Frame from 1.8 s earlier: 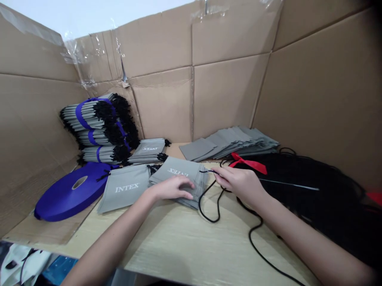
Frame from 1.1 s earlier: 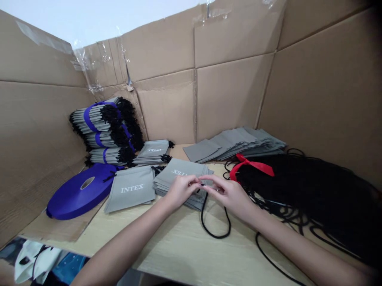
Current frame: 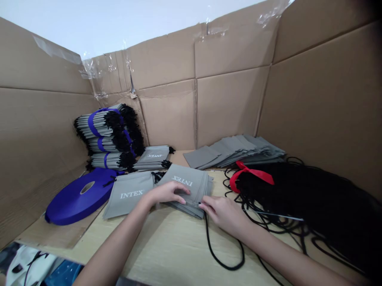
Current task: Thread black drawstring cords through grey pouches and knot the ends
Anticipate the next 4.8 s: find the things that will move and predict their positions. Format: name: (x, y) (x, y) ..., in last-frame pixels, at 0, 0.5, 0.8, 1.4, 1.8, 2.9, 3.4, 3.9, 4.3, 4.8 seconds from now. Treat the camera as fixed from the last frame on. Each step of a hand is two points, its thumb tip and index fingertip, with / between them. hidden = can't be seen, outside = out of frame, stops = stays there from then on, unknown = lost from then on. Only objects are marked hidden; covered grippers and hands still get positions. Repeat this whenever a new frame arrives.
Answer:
grey INTEX pouch: (183, 180) (183, 180) (181, 183) (181, 182) (183, 183) (176, 170) (179, 179) (183, 179) (181, 178) (182, 183)
black drawstring cord: (232, 268) (230, 268) (229, 265) (228, 262) (225, 259) (212, 212) (228, 259) (223, 255) stops
long metal threading needle: (252, 211) (251, 212) (253, 215) (251, 215) (253, 214) (216, 202) (250, 209) (249, 207) (247, 207) (251, 211)
left hand: (186, 204)/(192, 195) (188, 198)/(192, 198) (190, 196)/(194, 199) (191, 200)/(196, 201) (191, 195)/(195, 186) (191, 191)/(196, 194) (197, 197)/(199, 199) (196, 199)/(200, 199) (194, 198)/(199, 198) (197, 201)/(201, 199)
right hand: (202, 204)/(208, 211) (202, 203)/(207, 208) (201, 203)/(206, 207) (202, 203)/(205, 207) (204, 200)/(205, 203) (210, 198)/(206, 202) (207, 201)/(208, 203) (207, 200)/(206, 200) (206, 202)/(205, 200) (205, 203)/(206, 204)

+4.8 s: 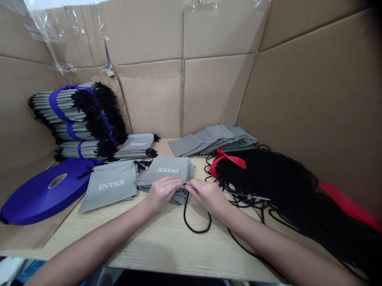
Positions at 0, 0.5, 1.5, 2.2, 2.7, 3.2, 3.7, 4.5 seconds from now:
grey INTEX pouch: (166, 171) (162, 170) (159, 170) (164, 170) (162, 172) (163, 173) (158, 171) (166, 172)
black drawstring cord: (201, 232) (201, 230) (201, 230) (200, 227) (200, 230) (196, 237) (189, 224) (197, 197)
long metal threading needle: (227, 192) (217, 184) (217, 193) (223, 192) (217, 199) (224, 199) (201, 181) (194, 182)
left hand: (180, 187)/(184, 185) (174, 180)/(179, 179) (173, 183)/(174, 186) (173, 183)/(169, 189) (179, 189)/(175, 193) (182, 194)/(178, 196) (173, 179)/(168, 184) (174, 183)/(169, 183)
right hand: (188, 187)/(189, 189) (193, 182)/(196, 186) (191, 185)/(189, 191) (193, 187)/(187, 185) (189, 191)/(191, 203) (190, 193)/(189, 199) (200, 182)/(196, 186) (195, 179)/(195, 183)

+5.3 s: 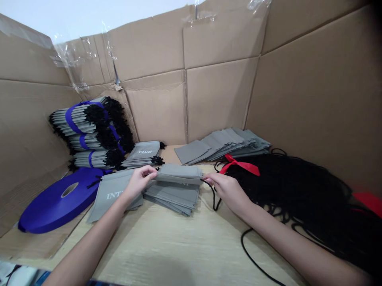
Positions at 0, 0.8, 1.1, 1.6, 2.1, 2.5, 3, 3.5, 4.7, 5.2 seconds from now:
grey INTEX pouch: (178, 175) (181, 178) (183, 177) (180, 176) (180, 179) (181, 179) (182, 180) (183, 179) (185, 177) (186, 177)
black drawstring cord: (214, 205) (219, 207) (222, 206) (220, 204) (221, 203) (223, 202) (224, 202) (226, 202) (222, 197) (222, 194)
long metal threading needle: (197, 178) (195, 181) (197, 180) (190, 178) (189, 178) (190, 178) (191, 178) (192, 178) (192, 170) (193, 167)
left hand: (158, 173)/(157, 175) (163, 179)/(163, 177) (157, 177)/(156, 178) (154, 168)/(154, 172) (154, 167)/(153, 175) (153, 167)/(155, 174) (154, 168)/(152, 179) (157, 172)/(151, 183) (153, 165)/(158, 165) (160, 178)/(159, 177)

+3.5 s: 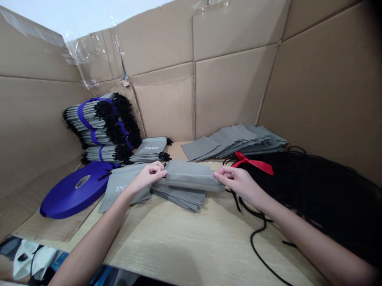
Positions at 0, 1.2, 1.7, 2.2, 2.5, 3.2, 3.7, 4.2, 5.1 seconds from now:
grey INTEX pouch: (190, 176) (193, 173) (194, 173) (211, 152) (208, 157) (201, 172) (200, 176) (199, 186) (197, 199)
black drawstring cord: (236, 200) (234, 195) (237, 192) (251, 173) (251, 175) (185, 157) (180, 155) (176, 164) (229, 188)
black drawstring cord: hidden hidden hidden (246, 203) (246, 206) (187, 165) (188, 180) (158, 186) (155, 234)
long metal threading needle: (200, 175) (200, 166) (201, 164) (229, 145) (227, 146) (212, 160) (208, 158) (205, 165) (200, 166)
left hand: (165, 167)/(159, 178) (161, 160)/(165, 160) (167, 173)/(167, 173) (233, 196)/(232, 191) (236, 204)/(231, 198) (140, 153)/(139, 144) (162, 161)/(164, 161) (111, 146)/(114, 148) (167, 165)/(166, 164)
right hand: (214, 173)/(218, 181) (217, 168)/(217, 175) (218, 167)/(215, 174) (244, 155)/(244, 164) (240, 158)/(242, 168) (228, 164)/(229, 171) (227, 164)/(225, 168) (223, 167)/(227, 174) (222, 170)/(222, 174)

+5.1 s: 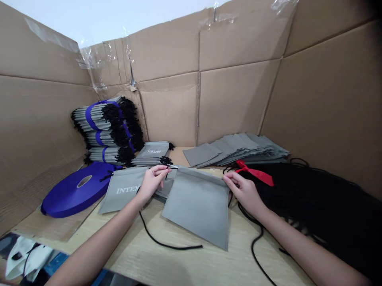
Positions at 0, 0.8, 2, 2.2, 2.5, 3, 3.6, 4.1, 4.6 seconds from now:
grey INTEX pouch: (198, 207) (195, 207) (199, 218) (195, 220) (198, 225) (187, 215) (181, 212) (182, 222) (175, 221)
black drawstring cord: (230, 196) (230, 198) (233, 209) (230, 206) (214, 200) stops
black drawstring cord: (154, 240) (152, 242) (142, 251) (142, 251) (137, 253) (149, 225) (150, 192) (147, 201) (147, 201)
long metal threading needle: (202, 173) (200, 173) (200, 182) (204, 183) (217, 184) (234, 178) (242, 180) (241, 187) (238, 189)
left hand: (169, 170)/(168, 169) (167, 167)/(166, 167) (150, 161)/(147, 154) (173, 177)/(176, 171) (180, 188)/(174, 194) (170, 181)/(166, 190) (166, 180)/(157, 188) (170, 187)/(162, 194) (169, 185)/(161, 185)
right hand: (224, 179)/(223, 182) (222, 179)/(222, 183) (218, 182)/(220, 182) (213, 184)/(220, 181) (228, 172)/(227, 173) (253, 166)/(250, 166) (262, 171)/(262, 174) (207, 188)/(206, 188) (216, 189)/(214, 176)

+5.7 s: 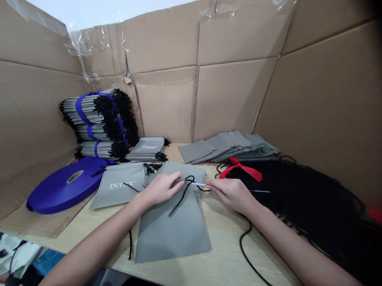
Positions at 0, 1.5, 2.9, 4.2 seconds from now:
grey INTEX pouch: (172, 222) (165, 222) (169, 213) (165, 205)
black drawstring cord: (200, 188) (199, 192) (200, 188) (200, 200)
black drawstring cord: (182, 197) (185, 198) (191, 196) (193, 192)
long metal threading needle: (226, 188) (224, 188) (224, 190) (224, 199)
right hand: (210, 186)/(205, 186) (209, 188)/(205, 189) (208, 188)/(202, 186) (200, 189)/(199, 195)

